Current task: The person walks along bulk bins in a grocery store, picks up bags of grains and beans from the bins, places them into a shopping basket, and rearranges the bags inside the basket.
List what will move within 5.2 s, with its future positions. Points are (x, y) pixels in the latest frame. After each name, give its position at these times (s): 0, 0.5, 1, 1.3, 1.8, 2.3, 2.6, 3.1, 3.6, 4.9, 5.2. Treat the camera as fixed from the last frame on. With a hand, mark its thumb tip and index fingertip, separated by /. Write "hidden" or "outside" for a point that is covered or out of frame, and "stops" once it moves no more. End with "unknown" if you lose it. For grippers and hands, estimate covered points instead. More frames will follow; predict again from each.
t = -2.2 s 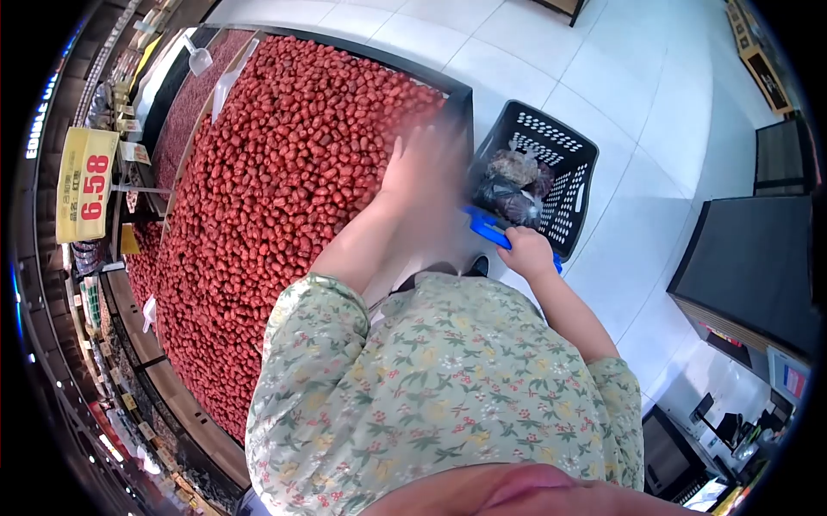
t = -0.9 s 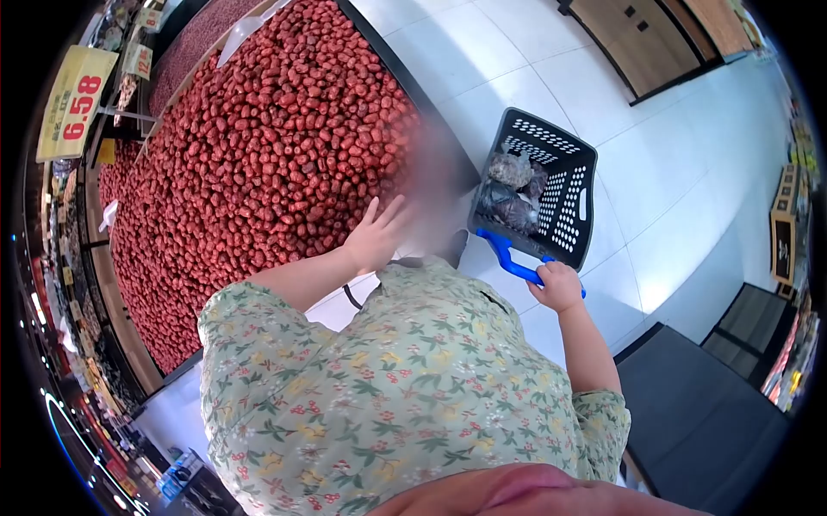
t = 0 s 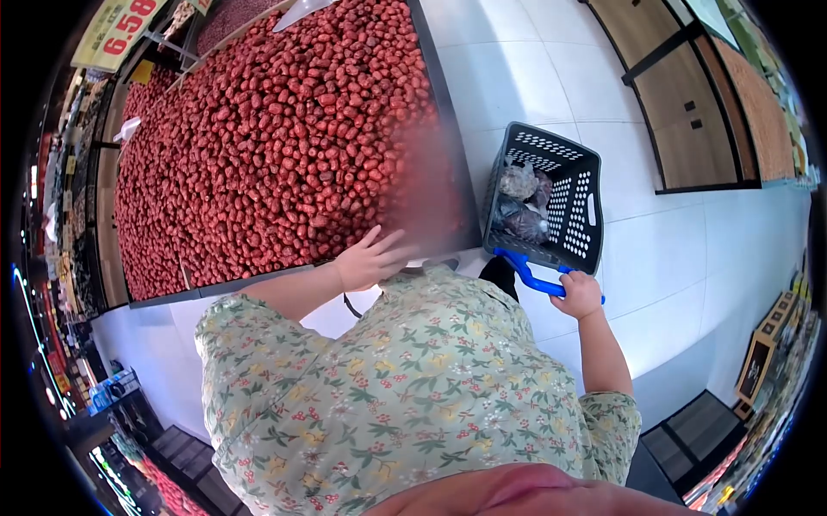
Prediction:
black shopping basket with blue handle: (545, 200) (566, 159) (578, 127) (569, 108) (546, 72) (520, 43) (511, 37) (493, 29) (492, 9) outside outside
clear bag of red beans: (527, 226) (557, 187) (576, 158) (569, 140) (554, 97) (530, 67) (520, 62) (503, 56) (506, 28) outside outside
clear bag of black beans: (508, 214) (530, 180) (550, 157) (544, 139) (526, 101) (508, 71) (498, 66) hidden hidden hidden hidden
left hand: (379, 277)/(401, 264) (463, 257)/(476, 229) (512, 210)/(510, 185) (505, 209)/(503, 190) (510, 214)/(509, 196) (511, 216)/(507, 206) (510, 218)/(503, 214) (508, 213)/(503, 210) (516, 214)/(510, 208) outside outside
right hand: (555, 296)/(564, 288) (582, 241)/(591, 231) (600, 197)/(605, 185) (595, 171)/(599, 158) (591, 131)/(595, 120) (577, 89)/(580, 80) (570, 76)/(570, 66) (549, 52)/(551, 45) (534, 37)/(532, 31) (497, 10)/(499, 8) outside

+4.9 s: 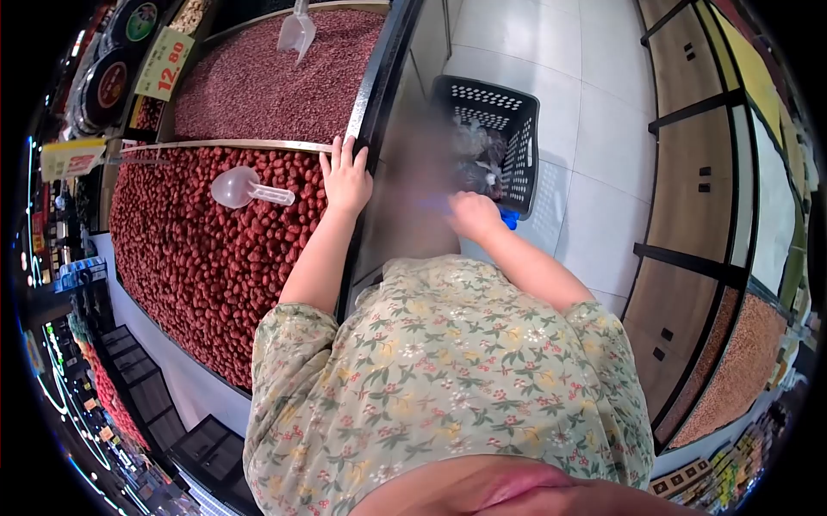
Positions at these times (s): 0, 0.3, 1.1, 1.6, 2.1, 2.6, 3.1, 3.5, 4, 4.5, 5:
black shopping basket with blue handle: (486, 144) (481, 118) (468, 59) (486, 19) outside outside outside outside outside outside outside
clear bag of red beans: (481, 178) (471, 147) hidden hidden hidden hidden (505, 2) outside outside outside outside
left hand: (363, 173)/(364, 151) (366, 173)/(366, 153) (367, 175)/(367, 158) (368, 174)/(367, 161) (366, 182)/(369, 164) (364, 182)/(366, 168) (372, 177)/(372, 161) outside outside outside outside
right hand: (448, 218)/(456, 208) (444, 194)/(452, 184) (466, 108)/(476, 101) (491, 53)/(498, 46) (503, 20)/(506, 14) (525, 12)/(524, 4) (547, 8)/(546, 0) (553, 6)/(553, 0) stops

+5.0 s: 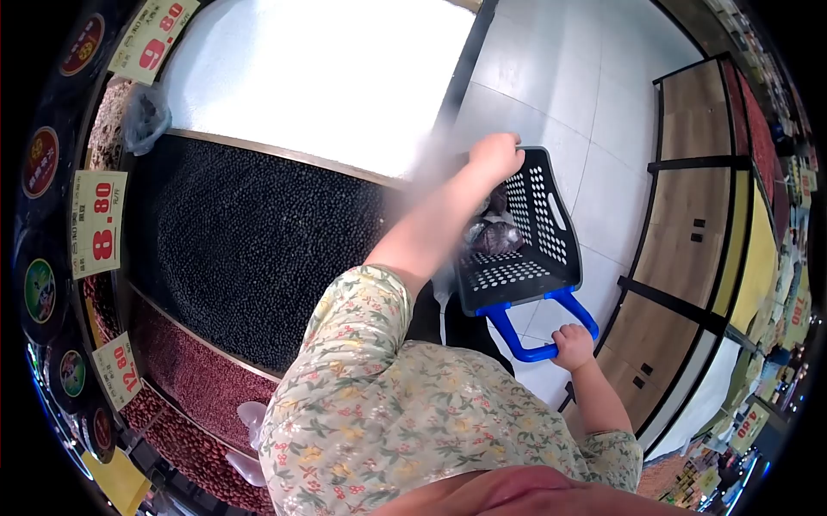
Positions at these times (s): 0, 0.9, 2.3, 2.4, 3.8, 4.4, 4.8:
black shopping basket with blue handle: (517, 232) (524, 216) (503, 222) stops
clear bag of red beans: (498, 237) (513, 220) (500, 239) (500, 239) hidden (596, 239) (520, 314)
left hand: (520, 155)/(515, 147) (512, 163)/(509, 143) (510, 202)/(516, 179) (508, 207)/(513, 184) (507, 201)/(512, 184) (552, 286)/(587, 248) (538, 334)/(535, 322)
right hand: (555, 347)/(558, 342) (556, 356)/(556, 349) (508, 245)/(512, 239) (506, 243)/(511, 239) (514, 246)/(507, 239) (571, 287)/(570, 266) (564, 337)/(557, 308)

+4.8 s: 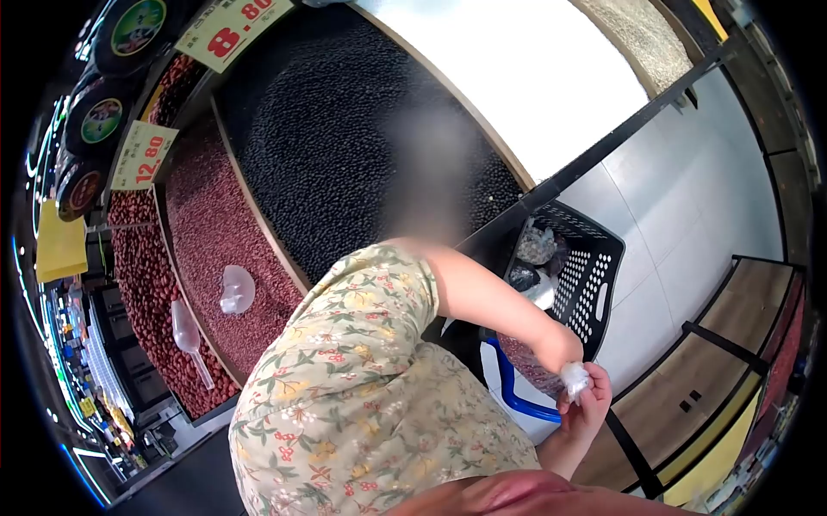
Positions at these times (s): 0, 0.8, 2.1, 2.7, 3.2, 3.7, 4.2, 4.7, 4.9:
clear bag of red beans: (532, 362) (196, 233) (228, 212) stops
clear bag of black beans: (523, 277) (523, 277) (523, 277) (523, 277) (525, 270) (516, 271) (518, 278) (545, 283) (552, 291)
left hand: (554, 380)/(555, 370) (136, 221)/(156, 186) (487, 244)/(522, 213) (501, 269)/(526, 241) (492, 271)/(514, 257) (492, 281)/(516, 270) (498, 276)/(518, 264) (498, 276)/(518, 253) (501, 276)/(515, 256)
right hand: (582, 391)/(589, 363) (533, 387)/(537, 351) (571, 349)/(581, 335) (532, 301)/(535, 298) (521, 277)/(523, 266) (521, 283)/(525, 265) (522, 287)/(520, 288) (552, 297)/(550, 297) (567, 305)/(565, 303)

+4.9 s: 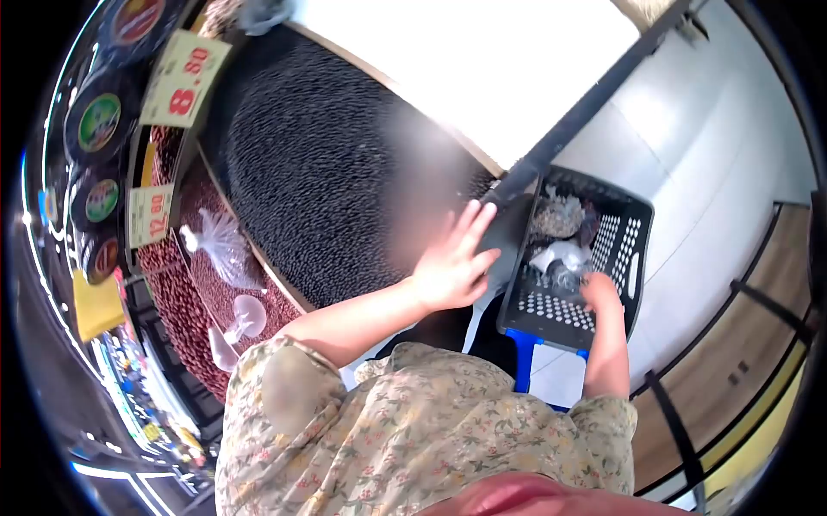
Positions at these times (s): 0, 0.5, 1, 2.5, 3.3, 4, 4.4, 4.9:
black shopping basket with blue handle: (578, 262) (578, 262) (578, 262) (598, 266) stops
clear bag of black beans: (567, 277) (497, 275) (261, 165) (294, 169) stops
clear bag of white grains: (558, 254) (558, 254) (558, 254) (558, 254) (579, 262) (577, 263) (574, 268) (617, 240)
left hand: (485, 278)/(497, 255) (490, 273)/(501, 249) (486, 266)/(480, 224) (648, 138)/(650, 125) (628, 141)/(630, 128) (626, 140)/(624, 127) (628, 145)/(636, 132) (627, 144)/(622, 133)
right hand: (585, 291)/(584, 288) (531, 390)/(526, 353) (260, 184)/(265, 177) (598, 391)/(607, 399) (562, 266)/(570, 261) (577, 260)/(576, 268) (578, 274)/(577, 276) (640, 273)/(638, 260)

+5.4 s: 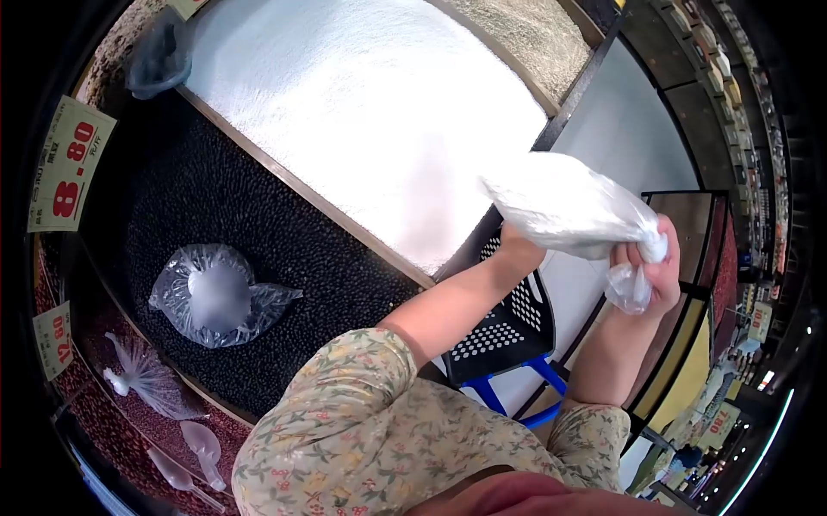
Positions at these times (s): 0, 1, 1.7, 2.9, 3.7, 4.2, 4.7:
clear bag of white grains: (569, 206) (352, 109) stops
clear bag of beige grains: (488, 277) (488, 277) (488, 277) (474, 281) (483, 284) (584, 240) (545, 41)
left hand: (549, 213)/(554, 193) (546, 229)/(544, 214) (532, 230)/(535, 216) (532, 228)/(524, 211) (530, 238)/(538, 218) (539, 240)/(538, 220) (538, 238)/(535, 225)
right hand: (649, 268)/(640, 221) (579, 233)/(579, 219) (463, 305)/(462, 303) (470, 292)/(470, 292) (483, 303)/(481, 303) (607, 267)/(605, 263) (607, 40)/(605, 36)

